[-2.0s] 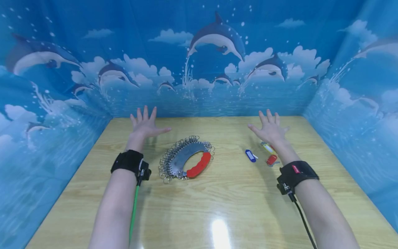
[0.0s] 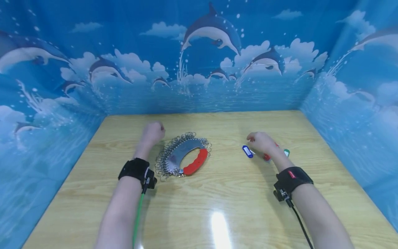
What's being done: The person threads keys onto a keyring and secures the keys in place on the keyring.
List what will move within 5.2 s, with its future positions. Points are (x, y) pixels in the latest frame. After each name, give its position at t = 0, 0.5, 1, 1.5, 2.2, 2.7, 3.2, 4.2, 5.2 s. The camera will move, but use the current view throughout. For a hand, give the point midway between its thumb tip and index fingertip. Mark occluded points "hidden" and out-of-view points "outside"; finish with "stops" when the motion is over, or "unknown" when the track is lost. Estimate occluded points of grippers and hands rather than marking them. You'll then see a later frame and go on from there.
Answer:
key with blue tag: (248, 151) (241, 152) (245, 155) (246, 156) (239, 137) (226, 143) (218, 145) (210, 145) (195, 148)
left hand: (160, 132) (174, 137) (176, 139) (175, 140) (178, 134) (183, 136) (183, 137) stops
right hand: (248, 141) (241, 147) (244, 149) (244, 148) (236, 126) (217, 135) (209, 137) (203, 139) (189, 141)

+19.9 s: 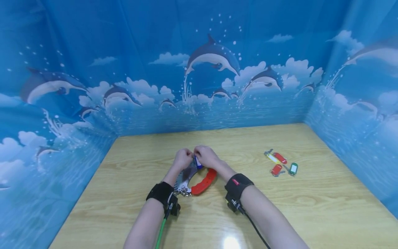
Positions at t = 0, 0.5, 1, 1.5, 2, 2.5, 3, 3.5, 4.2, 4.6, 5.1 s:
key with blue tag: (198, 163) (200, 161) (199, 162) (200, 162) (199, 162) (199, 162) (198, 162) (195, 152) (191, 153) (193, 152) (193, 156)
left hand: (191, 156) (195, 157) (193, 156) (195, 156) (194, 156) (193, 156) (194, 156) (189, 155) (182, 157) (177, 162) (179, 163)

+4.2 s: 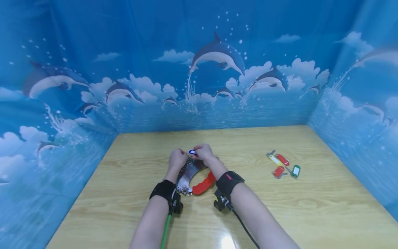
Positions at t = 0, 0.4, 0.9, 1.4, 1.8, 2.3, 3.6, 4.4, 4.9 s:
right hand: (194, 150) (195, 150) (194, 153) (194, 149) (203, 146) (254, 144) (284, 154) (288, 150) (288, 149)

